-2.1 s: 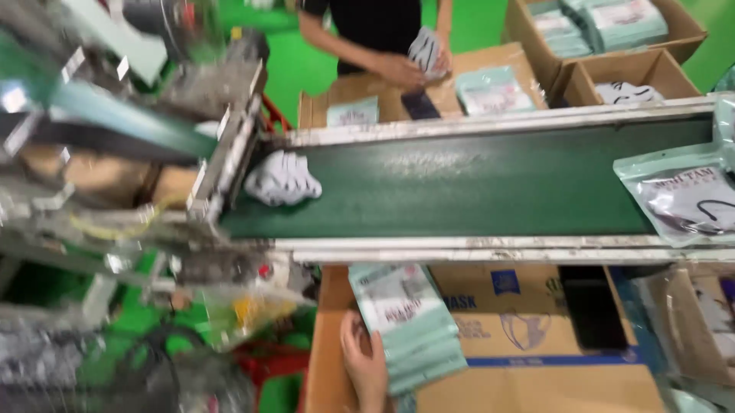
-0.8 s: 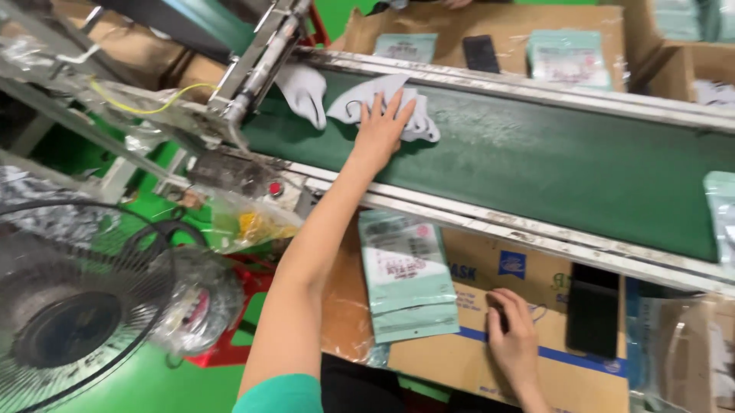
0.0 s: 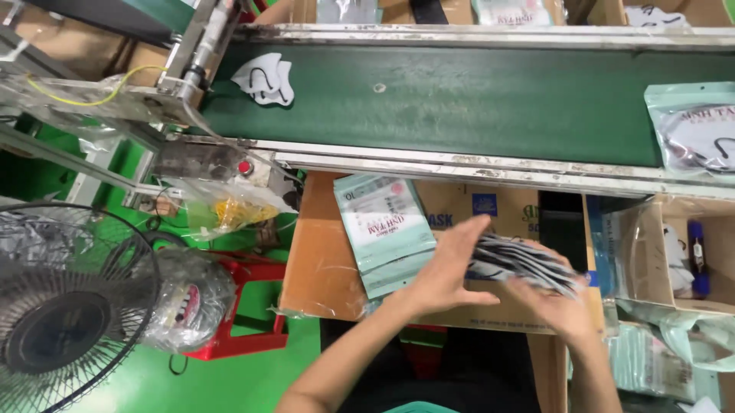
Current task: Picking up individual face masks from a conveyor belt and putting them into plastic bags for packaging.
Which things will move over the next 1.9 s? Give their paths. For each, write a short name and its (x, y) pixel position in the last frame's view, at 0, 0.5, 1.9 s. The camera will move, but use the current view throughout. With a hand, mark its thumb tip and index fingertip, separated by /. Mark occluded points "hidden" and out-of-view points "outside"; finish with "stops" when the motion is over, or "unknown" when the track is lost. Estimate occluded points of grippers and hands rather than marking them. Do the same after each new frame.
stack of grey face masks: (523, 264) (508, 284) (494, 269)
left hand: (497, 302)/(488, 227) (488, 303)/(498, 241) (481, 286)/(473, 239)
right hand: (517, 271)/(526, 242) (495, 297)/(546, 241) (486, 301)/(525, 249)

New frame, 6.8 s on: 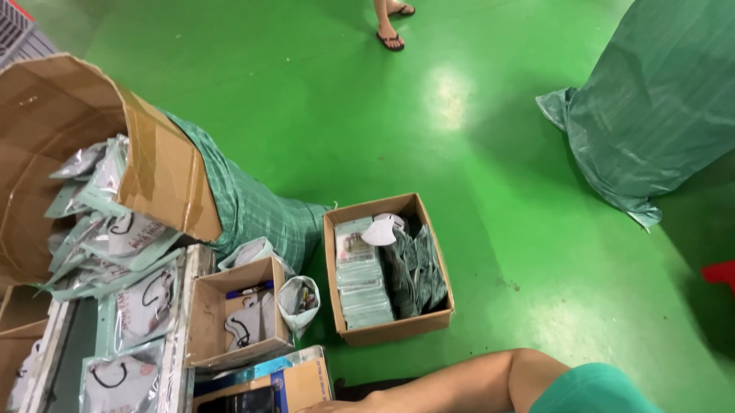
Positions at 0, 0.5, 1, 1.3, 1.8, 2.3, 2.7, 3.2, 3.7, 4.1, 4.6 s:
stack of grey face masks: hidden hidden outside (235, 372) hidden hidden hidden hidden hidden hidden hidden
mint green plastic mask bag: hidden hidden outside (222, 357) hidden hidden hidden hidden hidden hidden hidden

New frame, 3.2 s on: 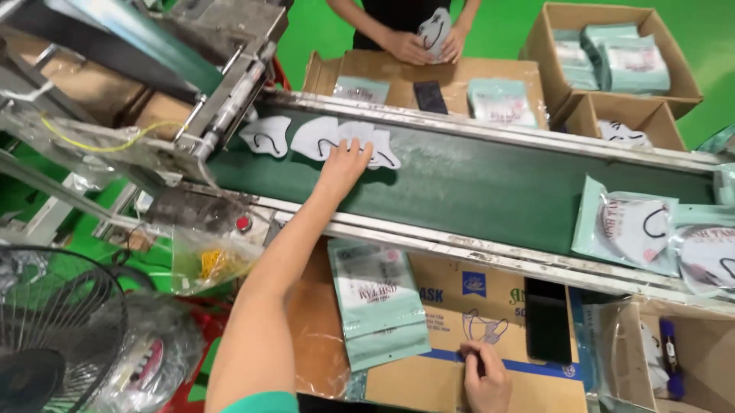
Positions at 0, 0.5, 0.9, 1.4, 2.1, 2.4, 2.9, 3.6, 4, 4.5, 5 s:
stack of grey face masks: (345, 143) (499, 357) (511, 358) (525, 350) (529, 343) (438, 333) (445, 356) (451, 338) (437, 323) (476, 384) (478, 405)
mint green plastic mask bag: (374, 290) (374, 290) (374, 290) (374, 290) (384, 290) (375, 268) (388, 288) (406, 296) (438, 316) (473, 362) (474, 380)
left hand: (356, 159)/(368, 142) (478, 343)/(491, 336) (484, 375)/(496, 315) (500, 380)/(497, 303) (415, 342)/(422, 331) (396, 323)/(408, 307) (410, 331)/(420, 313) (431, 340)/(417, 315) outside/(479, 412) (453, 361)/(454, 345) (454, 361)/(454, 349)
right hand: (472, 350)/(468, 344) (501, 363)/(550, 321) (503, 377)/(521, 315) (494, 365)/(549, 310) (526, 350)/(527, 342) (466, 325)/(468, 312) (443, 344)/(449, 331) (470, 344)/(473, 325) (479, 361)/(471, 349) (516, 357)/(532, 334) (517, 356)/(518, 357)

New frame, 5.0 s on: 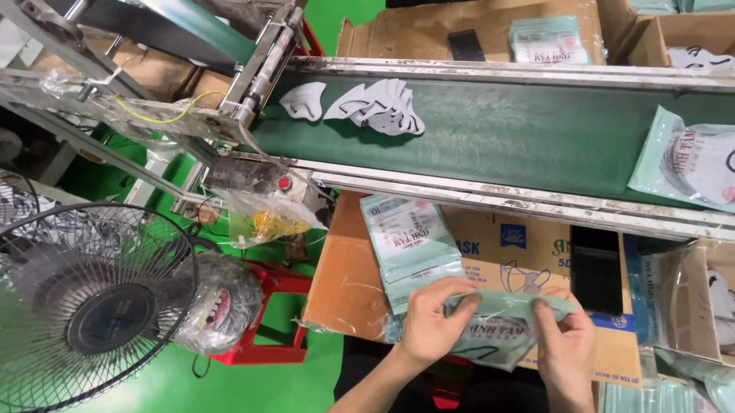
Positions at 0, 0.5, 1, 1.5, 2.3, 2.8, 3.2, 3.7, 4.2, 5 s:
stack of grey face masks: (496, 336) (480, 309) hidden hidden hidden hidden hidden hidden hidden hidden
mint green plastic mask bag: (500, 325) (491, 301) hidden hidden hidden hidden hidden hidden hidden hidden
stack of grey face masks: (377, 107) (377, 107) (372, 107) (560, 282) (564, 308) (525, 326) (533, 321) (445, 279) (448, 297) (456, 291)
mint green plastic mask bag: (409, 239) (409, 239) (409, 239) (409, 239) (409, 239) (409, 239) (409, 239) (386, 242) (385, 255) (431, 257)
left hand: (476, 300)/(477, 289) (469, 264)/(468, 252) (397, 124)/(397, 107) (518, 258)/(540, 240) (528, 309)/(537, 277) (517, 346)/(504, 276) (477, 324)/(471, 295) (412, 263)/(413, 256) (417, 287)/(425, 269) (459, 290)/(444, 266)
right hand: (545, 305)/(546, 306) (522, 310)/(522, 300) (634, 284)/(619, 280) (537, 285)/(555, 247) (548, 323)/(569, 295) (515, 342)/(560, 286) (560, 322)/(556, 306) (481, 266)/(481, 271) (472, 285)/(471, 273) (493, 289)/(503, 271)

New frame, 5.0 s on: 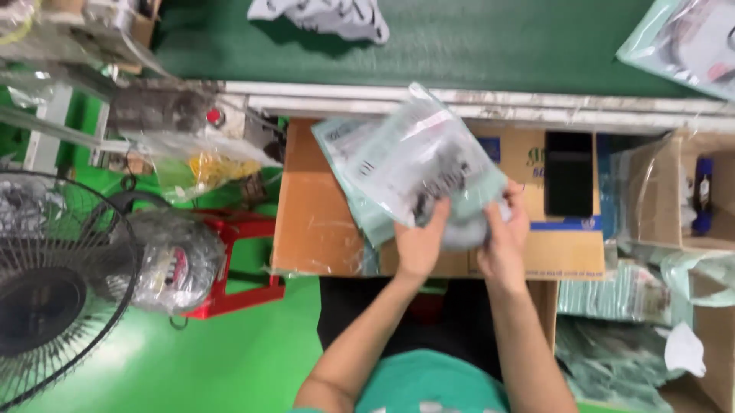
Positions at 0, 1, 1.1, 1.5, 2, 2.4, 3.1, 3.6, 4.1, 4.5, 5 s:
stack of grey face masks: (450, 201) (456, 220) (460, 227) (457, 262) (462, 269) (459, 257) hidden hidden hidden hidden hidden
mint green plastic mask bag: (425, 163) (470, 212) (471, 218) (462, 251) (468, 261) (467, 244) hidden hidden hidden hidden hidden
stack of grey face masks: (322, 16) (322, 16) (322, 16) (322, 16) (322, 16) (322, 16) outside (568, 249) (564, 254) (561, 235) (538, 206)
mint green plastic mask bag: (342, 149) (342, 149) (342, 149) (342, 149) (342, 149) (342, 149) (342, 149) (342, 149) (342, 149) (342, 149) (393, 164)
left hand: (448, 201)/(432, 177) (443, 217)/(443, 205) (427, 206)/(428, 196) (425, 212)/(427, 212) (440, 230)/(440, 223) (452, 229)/(455, 221) (373, 14)/outside (511, 267)/(522, 198) (510, 269)/(504, 194) (504, 247)/(501, 187) (394, 174)/(395, 166)
right hand: (482, 199)/(494, 181) (518, 218)/(534, 197) (523, 217)/(531, 203) (523, 223)/(520, 217) (510, 230)/(510, 228) (475, 236)/(474, 233) (571, 199)/(556, 192) (526, 247)/(540, 216) (497, 265)/(559, 205) (506, 255)/(553, 209) (529, 202)/(539, 188)

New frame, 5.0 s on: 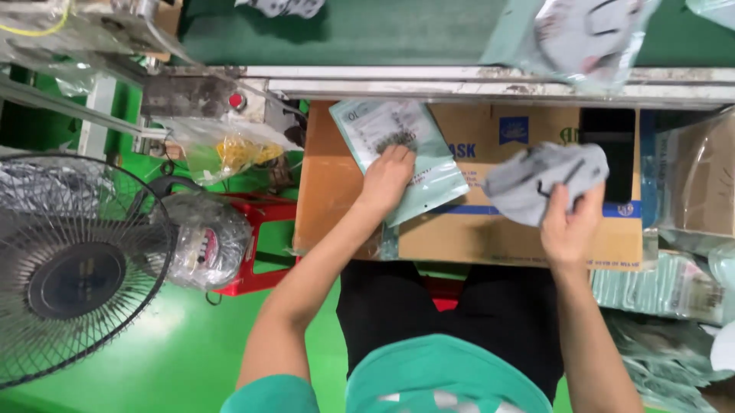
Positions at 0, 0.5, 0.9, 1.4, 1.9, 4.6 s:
stack of grey face masks: (546, 181) (421, 157) (468, 149) (480, 160) (464, 186) hidden
mint green plastic mask bag: (396, 151) (394, 127) (398, 134) (411, 144) (406, 144) (479, 227)
left hand: (409, 167)/(409, 159) (422, 168)/(414, 153) (419, 169)/(420, 164) (424, 183)/(431, 170) (433, 175)/(443, 159) (431, 208)/(435, 200)
right hand: (551, 183)/(560, 168) (454, 150)/(448, 138) (499, 149)/(488, 144) (503, 157)/(495, 152) (484, 164)/(484, 156) (544, 248)/(548, 233)

